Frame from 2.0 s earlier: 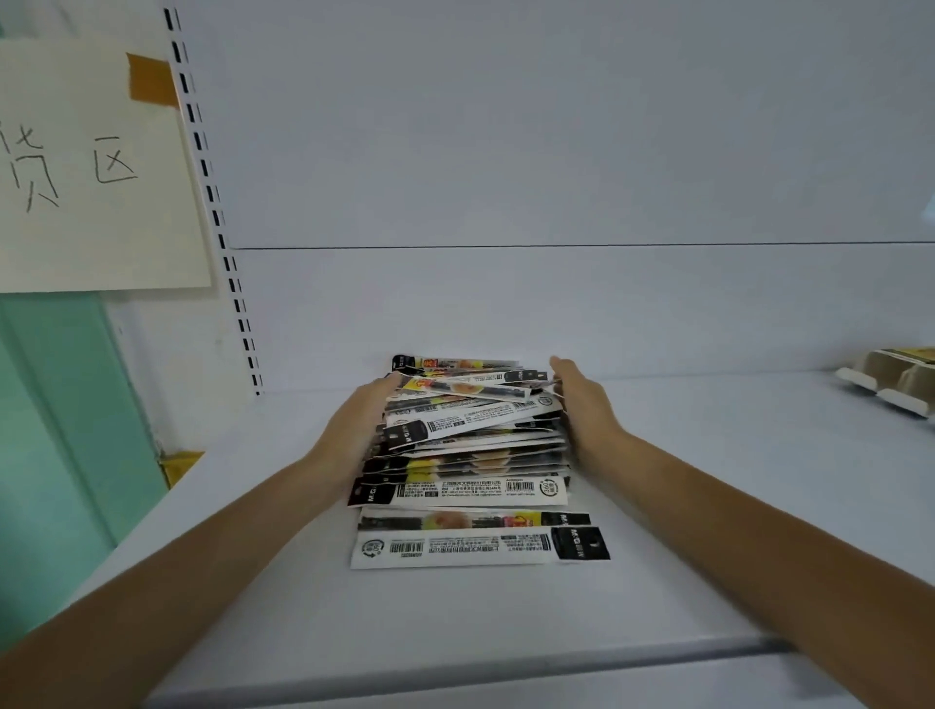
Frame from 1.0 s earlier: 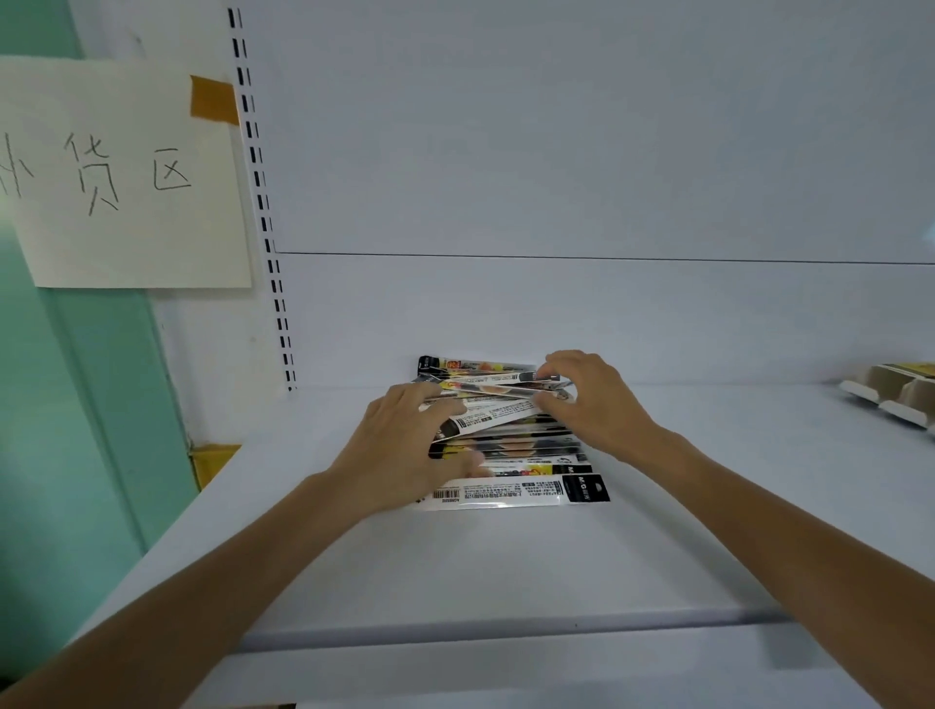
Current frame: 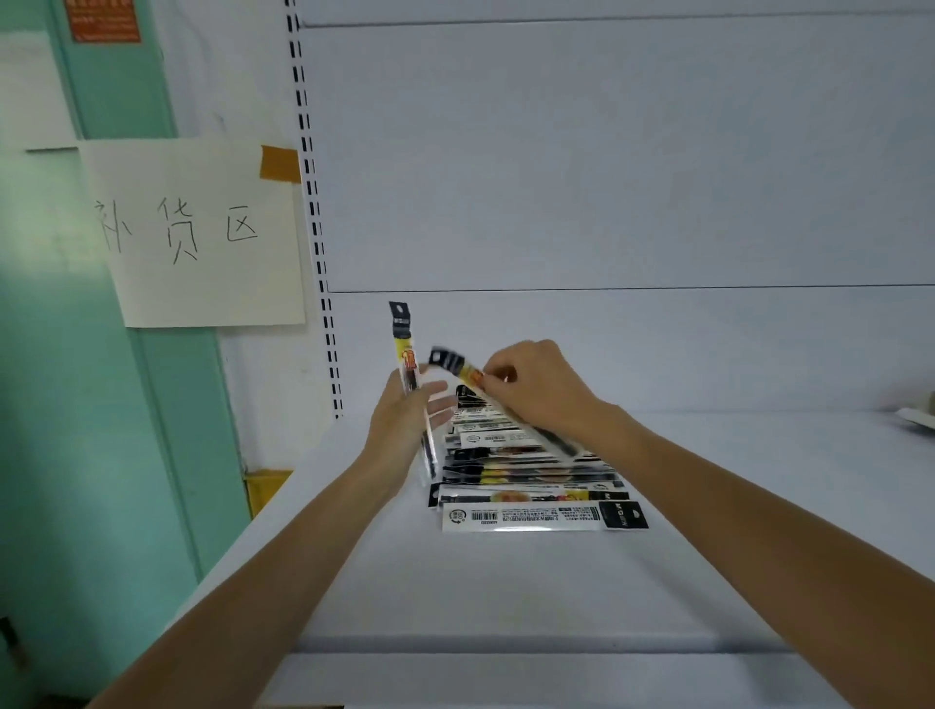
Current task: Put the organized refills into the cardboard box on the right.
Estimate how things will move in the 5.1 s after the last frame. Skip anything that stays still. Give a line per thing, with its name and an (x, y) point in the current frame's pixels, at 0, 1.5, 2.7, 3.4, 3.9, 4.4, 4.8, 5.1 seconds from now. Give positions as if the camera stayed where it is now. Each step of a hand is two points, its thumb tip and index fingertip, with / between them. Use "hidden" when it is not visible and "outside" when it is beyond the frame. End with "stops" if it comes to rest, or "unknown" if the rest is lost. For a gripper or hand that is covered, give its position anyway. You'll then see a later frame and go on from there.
bunch of packaged pen refills: (413, 387) (652, 398) outside outside hidden hidden hidden outside
left hand: (436, 383)/(438, 369) (644, 336)/(674, 372) outside outside outside outside outside outside
right hand: (479, 372)/(483, 387) (692, 461)/(682, 404) outside outside outside outside outside outside

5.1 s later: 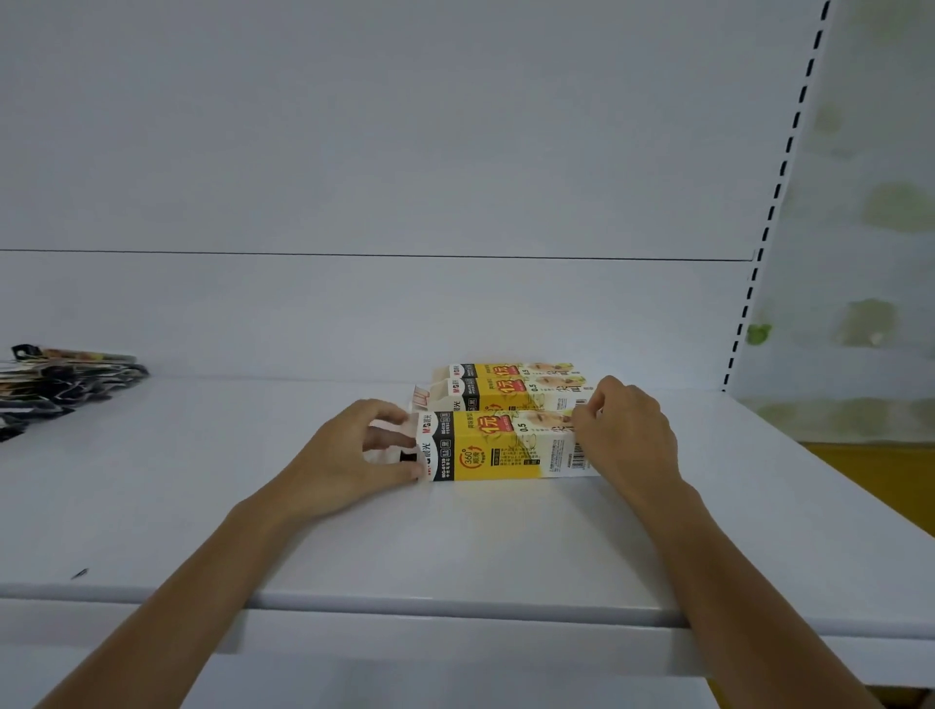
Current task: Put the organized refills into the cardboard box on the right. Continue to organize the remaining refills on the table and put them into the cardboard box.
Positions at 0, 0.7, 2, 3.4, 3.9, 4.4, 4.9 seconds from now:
left hand: (423, 470)/(415, 421) (449, 477)/(432, 419) (412, 435)/(412, 441) outside outside outside outside
right hand: (590, 398)/(596, 410) (580, 408)/(588, 432) (584, 400)/(597, 434) outside (10, 385)/(14, 367) (23, 379)/(38, 374) (33, 389)/(30, 390)

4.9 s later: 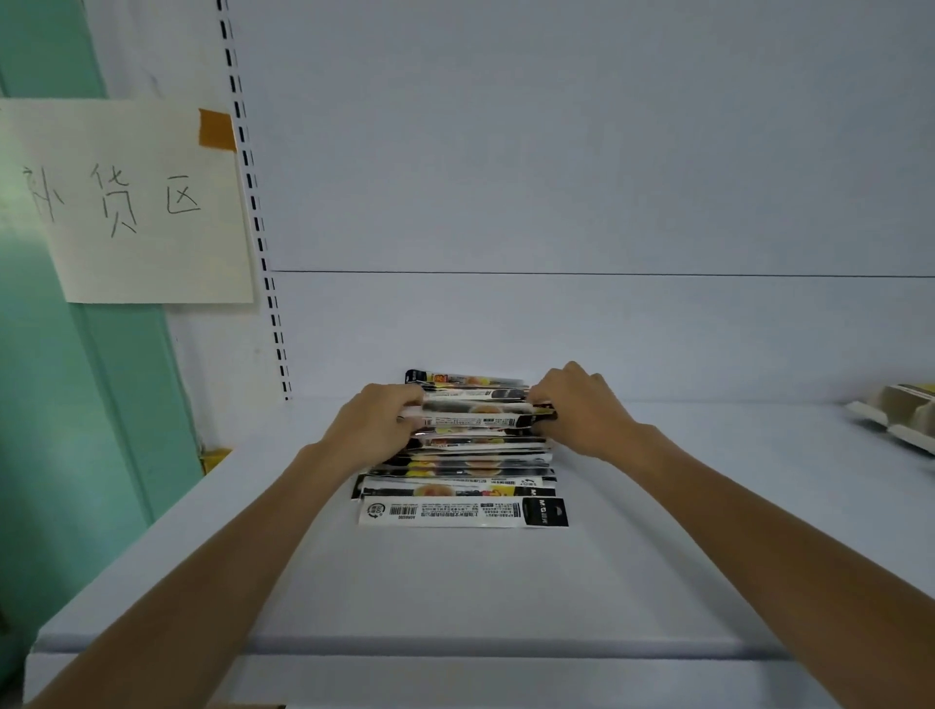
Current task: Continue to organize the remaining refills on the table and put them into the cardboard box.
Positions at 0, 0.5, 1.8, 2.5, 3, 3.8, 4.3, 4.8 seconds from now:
bunch of packaged pen refills: (476, 415) (460, 395) (547, 420) (807, 459) (919, 461) outside outside hidden
left hand: (419, 415)/(427, 419) (413, 371)/(417, 379) (572, 437)/(569, 385) (845, 471)/(800, 454) outside/(910, 455) outside outside/(893, 419) outside
right hand: (531, 420)/(543, 422) (506, 416)/(516, 409) (572, 442)/(597, 436) (836, 410)/(837, 429) outside outside outside outside

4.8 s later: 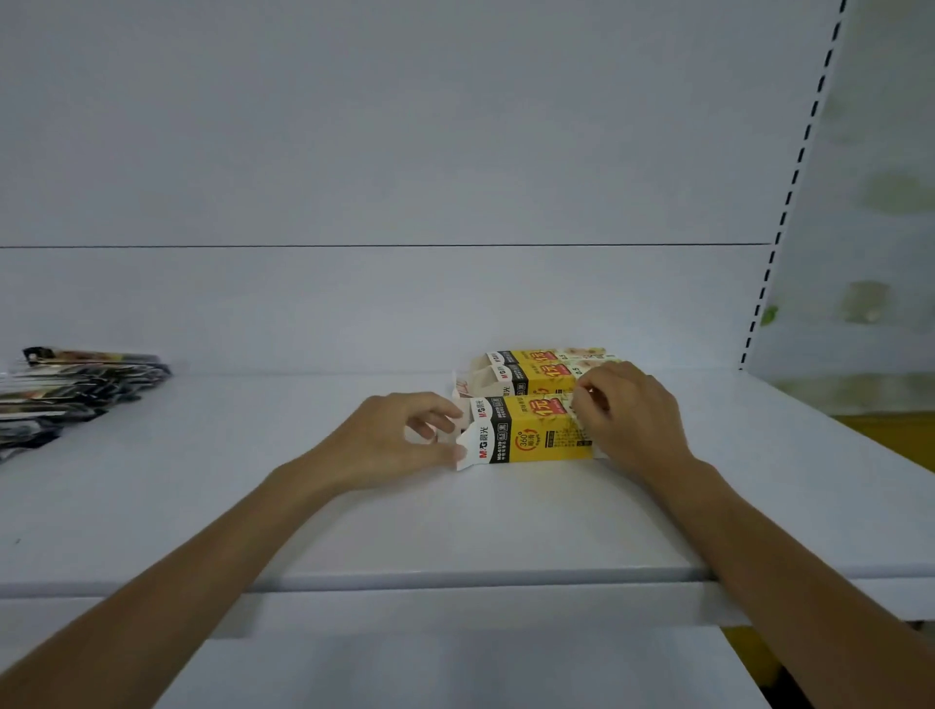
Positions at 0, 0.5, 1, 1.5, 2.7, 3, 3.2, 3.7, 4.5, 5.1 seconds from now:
yellow cardboard refill box: (541, 428) (544, 426) (568, 427) (543, 421) stops
left hand: (459, 450)/(461, 421) (447, 474)/(487, 464) (366, 449)/(389, 438) outside outside outside outside outside outside outside
right hand: (584, 391)/(585, 404) (595, 389)/(588, 401) (544, 362)/(532, 359) outside (40, 409)/(49, 402) (13, 432)/(23, 416) outside/(12, 421) outside outside outside

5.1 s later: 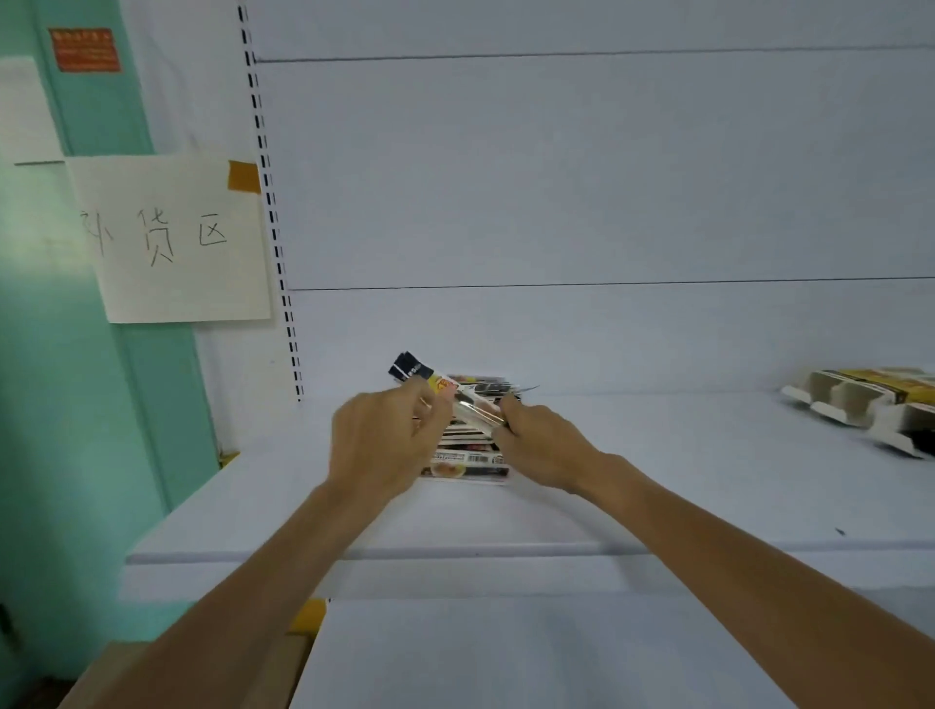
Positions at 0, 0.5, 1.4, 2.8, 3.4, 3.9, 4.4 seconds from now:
yellow cardboard refill box: (909, 428) (909, 428) (909, 428) outside outside outside outside
bunch of packaged pen refills: (456, 398) (474, 433) (822, 415) (924, 422) (934, 428) hidden hidden
left hand: (457, 382)/(436, 405) (490, 427)/(478, 413) (842, 410)/(810, 415) (934, 434)/(907, 400) outside outside (908, 424)/(893, 402)
right hand: (491, 421)/(501, 428) (531, 376)/(527, 398) outside/(920, 343) outside outside outside outside

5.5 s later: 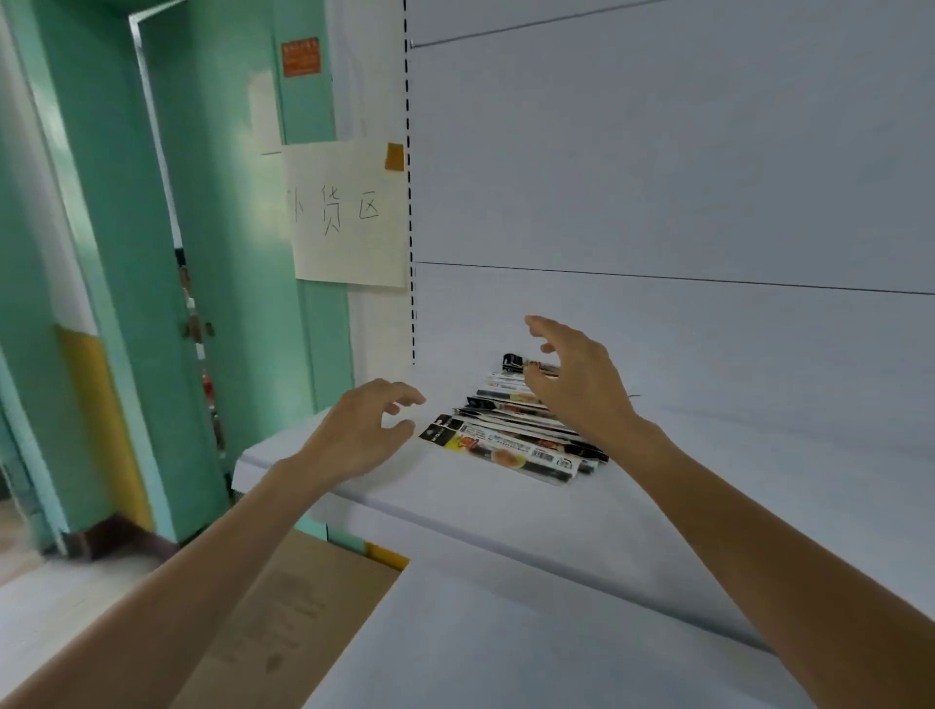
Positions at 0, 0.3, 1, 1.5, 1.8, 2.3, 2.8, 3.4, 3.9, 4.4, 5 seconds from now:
bunch of packaged pen refills: (500, 449) (491, 445) (485, 438) (482, 419) (470, 419) (547, 344) (543, 415) (792, 458) outside outside outside
left hand: (412, 420)/(425, 400) (459, 437)/(458, 408) (455, 427)/(451, 406) (448, 414)/(453, 389) (446, 406)/(451, 392) (461, 361)/(443, 308) (514, 406)/(517, 402) (819, 472)/(792, 430) outside outside outside
right hand: (526, 365)/(525, 316) (492, 450)/(514, 431) (549, 407)/(554, 411) (486, 449)/(498, 416) (490, 450)/(513, 442) (526, 374)/(549, 383) (566, 404)/(585, 410) (871, 419)/(908, 469) outside outside outside

